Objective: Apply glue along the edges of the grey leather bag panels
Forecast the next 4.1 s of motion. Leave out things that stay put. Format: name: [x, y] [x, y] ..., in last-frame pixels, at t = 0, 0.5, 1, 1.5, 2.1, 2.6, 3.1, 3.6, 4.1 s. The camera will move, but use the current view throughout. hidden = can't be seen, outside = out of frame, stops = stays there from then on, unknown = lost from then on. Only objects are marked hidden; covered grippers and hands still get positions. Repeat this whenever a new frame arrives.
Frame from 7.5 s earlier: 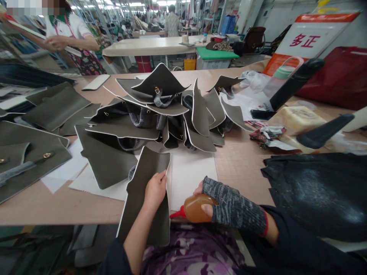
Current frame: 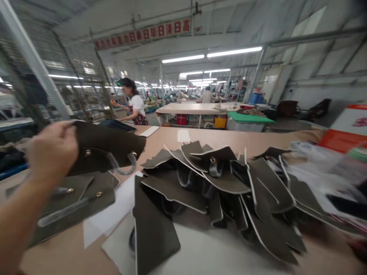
amber glue bottle with red nozzle: hidden outside outside outside outside [248, 268] [241, 258] [242, 267] outside

